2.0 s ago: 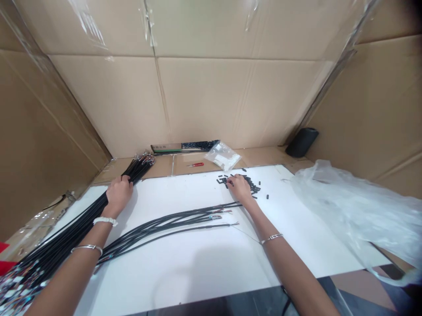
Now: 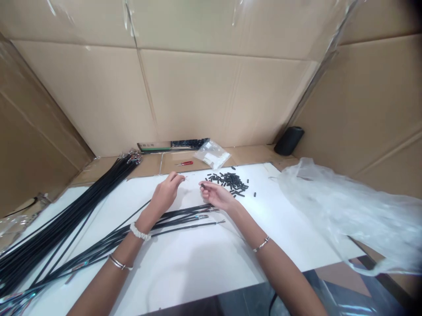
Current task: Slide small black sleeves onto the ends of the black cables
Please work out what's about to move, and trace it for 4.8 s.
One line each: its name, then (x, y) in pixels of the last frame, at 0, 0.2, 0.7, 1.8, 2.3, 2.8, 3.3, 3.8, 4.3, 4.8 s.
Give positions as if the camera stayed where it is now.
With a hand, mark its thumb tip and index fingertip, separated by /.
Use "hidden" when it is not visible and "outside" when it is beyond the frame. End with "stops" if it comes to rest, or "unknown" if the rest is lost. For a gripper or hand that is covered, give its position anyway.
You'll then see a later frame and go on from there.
long black cable: (122, 224) (119, 233) (119, 231) (115, 231) (115, 231) (114, 233) (114, 232) (113, 232) stops
small black sleeve: (202, 184) (200, 192) (195, 194) hidden (190, 198) (193, 197) (194, 196) (191, 196) stops
left hand: (181, 181)/(186, 179) (186, 191)/(191, 189) (185, 200)/(192, 200) (187, 198)/(189, 201) stops
right hand: (204, 186)/(202, 184) (201, 189)/(201, 192) (195, 188)/(199, 201) (191, 194)/(194, 203) (192, 195)/(195, 205) (194, 191)/(195, 203) (195, 194)/(195, 195) (193, 194)/(190, 194) (194, 196)/(189, 198) (191, 197)/(189, 197)

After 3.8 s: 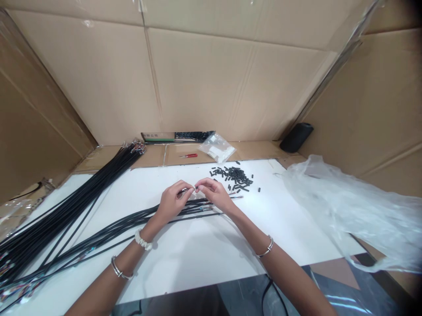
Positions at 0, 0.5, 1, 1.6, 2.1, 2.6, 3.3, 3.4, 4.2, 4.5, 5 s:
long black cable: (119, 220) (118, 222) (118, 222) (120, 222) (113, 224) stops
small black sleeve: (196, 188) (195, 189) (194, 190) (192, 192) (188, 196) (189, 198) (189, 198) (189, 198) (191, 197) (189, 201) (191, 202)
left hand: (193, 189)/(194, 192) (193, 191)/(194, 193) (191, 191)/(193, 194) (191, 196)/(192, 187) (186, 198)/(186, 207) (184, 199)/(188, 203) (185, 199)/(187, 203) (185, 199)/(188, 202) (185, 200)/(188, 203) (185, 201)/(187, 206) (184, 203)/(187, 210)
right hand: (199, 186)/(196, 187) (200, 188)/(195, 190) (197, 189)/(194, 189) (194, 193)/(192, 194) (192, 195)/(191, 198) (191, 197)/(192, 201) (194, 198)/(192, 200) (194, 197)/(192, 201) (193, 197)/(196, 204) (191, 200)/(193, 208) (192, 200)/(196, 210)

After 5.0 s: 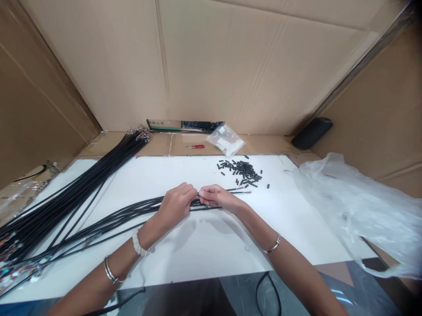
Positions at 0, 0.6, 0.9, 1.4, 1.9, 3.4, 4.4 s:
left hand: (192, 194)/(194, 202) (194, 191)/(194, 196) (193, 194)/(194, 202) (193, 195)/(195, 202) (187, 196)/(191, 201) (189, 198)/(196, 199) (199, 197)/(199, 192)
right hand: (200, 192)/(203, 202) (203, 192)/(200, 193) (202, 193)/(199, 196) (200, 193)/(201, 201) (199, 190)/(202, 202) (201, 198)/(206, 203) (202, 189)/(207, 200)

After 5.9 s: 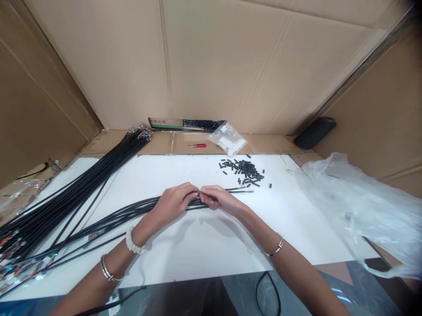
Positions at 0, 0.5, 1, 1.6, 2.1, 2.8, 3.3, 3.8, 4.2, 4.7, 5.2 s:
right hand: (202, 188)/(204, 200) (202, 189)/(203, 199) (208, 194)/(201, 184) (207, 188)/(202, 177) (202, 192)/(203, 192) (201, 191)/(201, 192) (202, 191)/(201, 192) (202, 192)/(201, 192) stops

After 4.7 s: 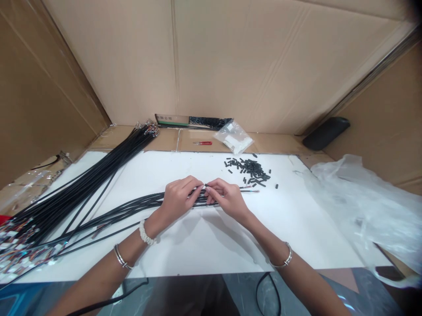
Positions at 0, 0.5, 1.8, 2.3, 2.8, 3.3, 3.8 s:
long black cable: (120, 208) (121, 208) (117, 216) (117, 218) stops
small black sleeve: (204, 186) (205, 187) (200, 191) (198, 193) (200, 198) stops
left hand: (201, 188)/(203, 188) (203, 191)/(204, 190) (198, 194)/(196, 201) (199, 196)/(193, 202) (199, 198)/(195, 205) (198, 200)/(192, 207) (196, 201)/(190, 208)
right hand: (208, 189)/(207, 190) (210, 191)/(204, 190) (209, 190)/(206, 196) (204, 194)/(202, 196) (205, 196)/(205, 202) stops

